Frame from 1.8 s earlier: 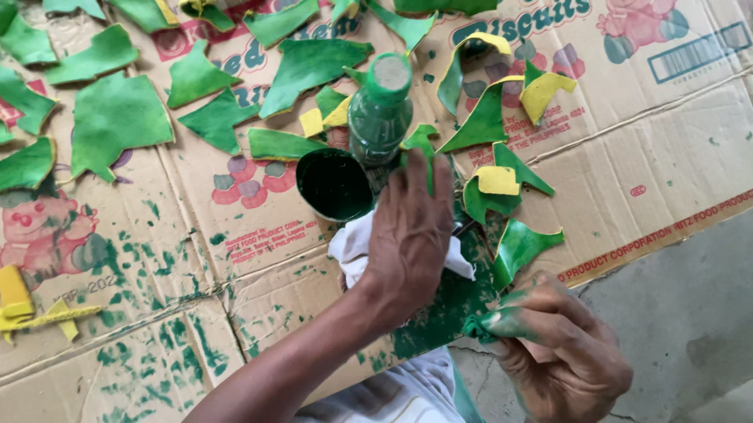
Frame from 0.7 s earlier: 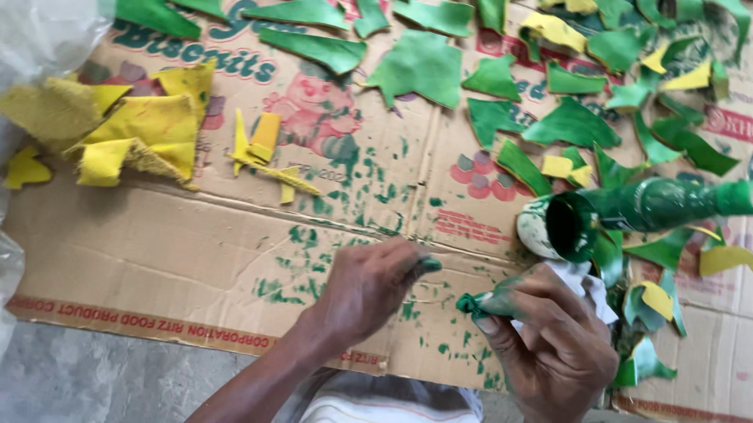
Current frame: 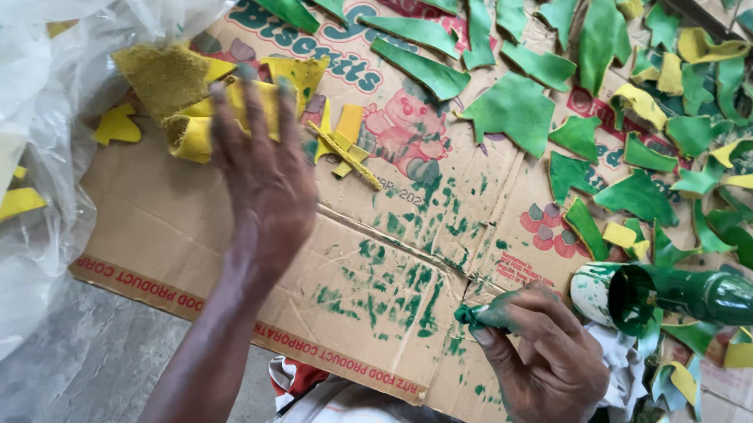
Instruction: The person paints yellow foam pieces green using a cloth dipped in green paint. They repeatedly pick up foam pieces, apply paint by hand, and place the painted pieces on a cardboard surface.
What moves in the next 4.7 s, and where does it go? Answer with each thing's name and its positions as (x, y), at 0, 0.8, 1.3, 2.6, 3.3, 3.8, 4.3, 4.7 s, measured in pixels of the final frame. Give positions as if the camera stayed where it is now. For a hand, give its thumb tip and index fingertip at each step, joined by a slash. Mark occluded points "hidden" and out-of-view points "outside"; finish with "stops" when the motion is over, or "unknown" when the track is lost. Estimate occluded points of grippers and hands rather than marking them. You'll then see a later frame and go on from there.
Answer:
green paint-soaked cloth wad: (468, 315) (418, 305) (342, 313) (85, 343) hidden outside hidden hidden
large translucent plastic bag: (47, 141) (47, 141) (47, 141) outside outside outside outside outside
bunch of yellow foam scraps: hidden hidden hidden hidden hidden hidden (1, 219) (66, 215)
folded yellow foam sheet: (224, 121) (277, 170) (180, 214) (180, 214) (180, 214) hidden hidden hidden
rough dark yellow foam piece: (165, 76) (198, 145) (166, 163) (166, 163) (166, 163) hidden hidden hidden
left hand: (303, 145)/(278, 80) (294, 221)/(275, 177) (140, 219)/(67, 185) (52, 294)/outside (6, 316)/outside (21, 308)/outside outside outside
right hand: (475, 323)/(495, 309) (425, 314)/(440, 295) (352, 319)/(362, 296) (100, 353)/(94, 332) unknown

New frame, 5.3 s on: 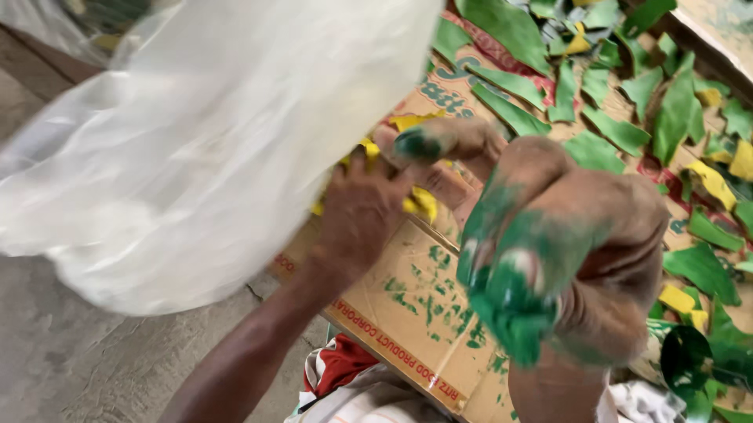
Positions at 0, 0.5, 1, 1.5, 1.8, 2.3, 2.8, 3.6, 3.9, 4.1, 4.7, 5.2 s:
green paint-soaked cloth wad: (513, 315) (722, 301) (685, 300) (714, 314) (710, 332) (723, 354) (657, 340) (679, 354) (665, 350) (661, 348) (657, 349) (646, 346)
three-pointed foam piece: hidden (492, 202) (492, 202) (492, 202) (493, 202) (566, 247) (537, 271) (563, 285) (547, 288) (561, 281) (556, 285) (561, 288)
bunch of yellow foam scraps: (376, 176) (382, 183) (354, 199) (354, 201) (353, 177) stops
left hand: (390, 203)/(396, 158) (461, 248)/(446, 257) (471, 221)/(476, 151) (449, 220)/(467, 176) (446, 215)/(475, 185) (537, 236)/(543, 221) (544, 339)/(550, 282) (529, 292)/(548, 267) (538, 270)/(542, 257) (515, 295)/(535, 270) (502, 298)/(532, 261) (511, 290)/(533, 272)
right hand: (537, 296)/(526, 274) (725, 304)/(733, 290) (717, 306)/(698, 292) (732, 323)/(720, 307) (724, 340)/(720, 328) (741, 371)/(732, 351) (674, 356)/(663, 340) (694, 368)/(685, 353) (679, 366)/(670, 349) (675, 360)/(667, 348) (672, 362)/(660, 349) (659, 360)/(650, 348)

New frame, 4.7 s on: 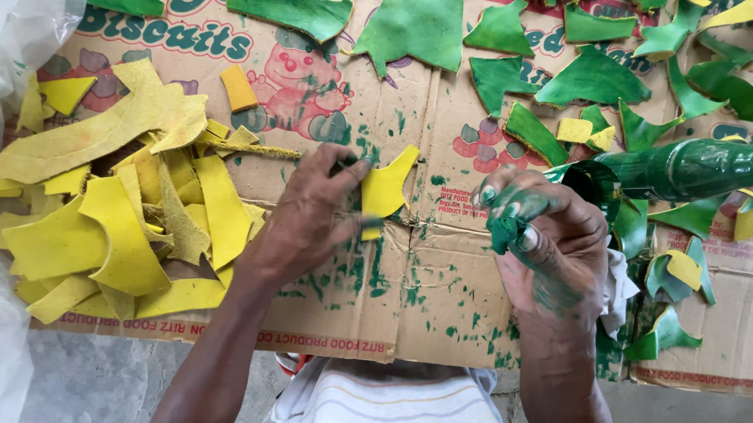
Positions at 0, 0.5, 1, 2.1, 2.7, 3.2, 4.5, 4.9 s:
green paint-soaked cloth wad: (506, 233) (493, 234) (518, 228) (452, 214) (451, 151) (465, 175) (429, 220) (431, 246)
three-pointed foam piece: (385, 190) (391, 193) (385, 191) (437, 204) (430, 199) (429, 234) (431, 205) (429, 211)
left hand: (361, 225)/(368, 159) (363, 211)/(373, 174) (364, 219)/(366, 168) (406, 215)/(413, 195) (405, 210)/(408, 190) (415, 255)/(414, 213) (397, 214)/(405, 193) (407, 219)/(408, 203)
right hand: (524, 246)/(515, 226) (510, 249)/(503, 230) (529, 240)/(525, 221) (454, 225)/(455, 210) (456, 157)/(461, 146) (468, 183)/(477, 171) (430, 229)/(431, 213) (441, 252)/(435, 235)

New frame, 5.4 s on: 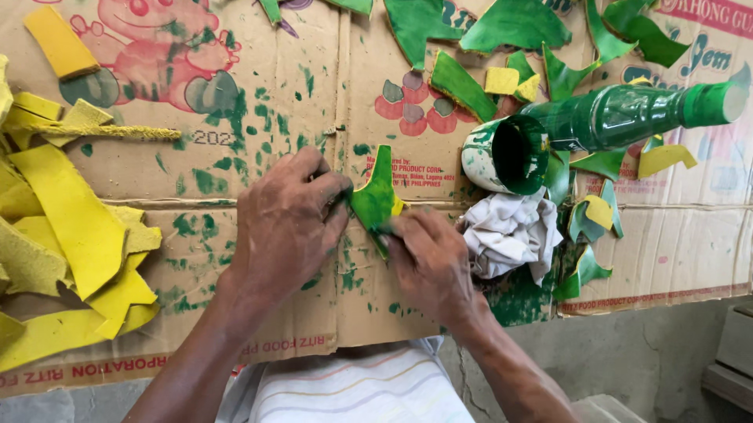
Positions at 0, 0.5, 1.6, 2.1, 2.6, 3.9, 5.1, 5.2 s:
green paint-soaked cloth wad: (384, 231) (402, 190) (391, 242) (401, 186) (406, 126) (457, 309) (446, 256) (430, 265)
three-pointed foam piece: (374, 201) (376, 202) (382, 204) (381, 203) (380, 197) (439, 178) (402, 90) (402, 90)
left hand: (347, 211)/(345, 191) (346, 213)/(346, 191) (350, 211)/(349, 192) (347, 207)/(344, 191) (342, 206)/(348, 182) (406, 209)/(429, 189) (363, 148)/(367, 98) (331, 160)/(332, 106)
right hand: (392, 240)/(390, 227) (405, 201)/(407, 187) (404, 256)/(397, 238) (410, 189)/(414, 176) (414, 141)/(418, 126) (460, 315)/(483, 300) (449, 264)/(471, 248) (433, 271)/(454, 257)

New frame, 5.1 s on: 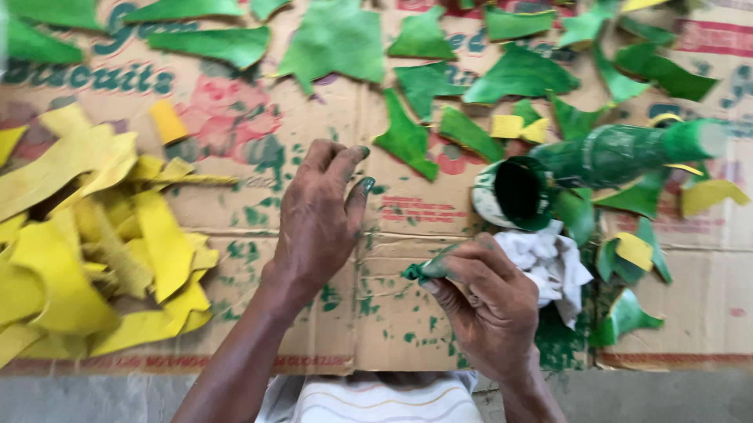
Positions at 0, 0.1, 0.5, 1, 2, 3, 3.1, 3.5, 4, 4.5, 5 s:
green paint-soaked cloth wad: (413, 273) (394, 277) (306, 318) (288, 314) (418, 256) (415, 266) (413, 271) (410, 264) (403, 272) (439, 272) (533, 208)
long tapered foam strip: (165, 243) (165, 243) (156, 251) (203, 281) (352, 253) (354, 254) (356, 258) (354, 237) (343, 247) (356, 250) (376, 278)
left hand: (357, 187)/(358, 151) (328, 196)/(325, 157) (184, 258)/(123, 214) (185, 253)/(170, 215) (378, 290)/(357, 223) (358, 209)/(360, 194) (366, 245)/(358, 202) (384, 302)/(380, 253) (403, 297)/(378, 230) (364, 157)/(336, 103) (364, 257)/(365, 218)
right hand: (419, 281)/(433, 266) (401, 284)/(412, 270) (317, 324)/(323, 307) (299, 322)/(299, 309) (425, 260)/(440, 250) (421, 272)/(438, 257) (419, 271)/(436, 256) (414, 272)/(431, 257) (409, 279)/(427, 261) (443, 277)/(467, 262) (545, 219)/(556, 206)

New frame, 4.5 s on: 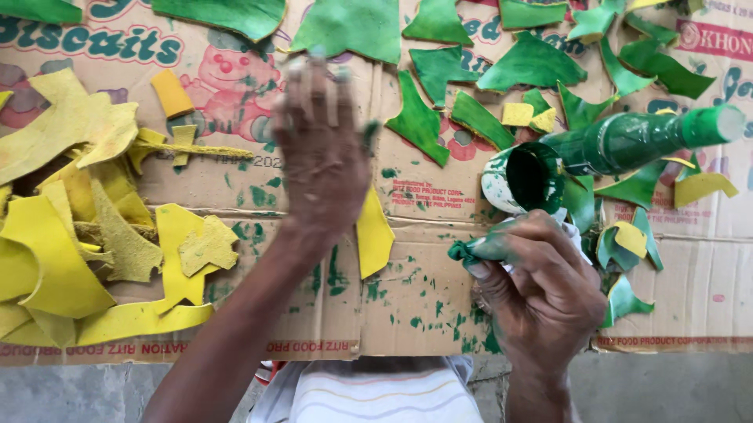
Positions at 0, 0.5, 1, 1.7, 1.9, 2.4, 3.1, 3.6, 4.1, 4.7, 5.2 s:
green paint-soaked cloth wad: (461, 251) (552, 185) (481, 216) (405, 250) (402, 205) (392, 218) (394, 189) (404, 229) (392, 275) (421, 263) (415, 221)
long tapered foam strip: (373, 230) (394, 259) (382, 241) (395, 226) (389, 226) (381, 221) (382, 225) (389, 223) (402, 231) (402, 218) (399, 220)
left hand: (369, 135)/(340, 75) (374, 238)/(376, 197) (365, 290)/(365, 219) (362, 276)/(371, 248) (354, 283)/(368, 257) (356, 277)/(362, 256) (356, 285)/(364, 262) (357, 282)/(359, 242) (343, 271)/(352, 241) (354, 272)/(355, 239) (359, 273)/(362, 231)
right hand: (465, 256)/(489, 240) (563, 197)/(577, 183) (510, 183)/(505, 171) (411, 263)/(414, 250) (405, 213)/(411, 202) (395, 222)/(399, 209) (400, 197)/(406, 187) (407, 234)/(407, 222) (387, 278)/(394, 264) (422, 267)/(422, 262) (423, 231)/(423, 220)

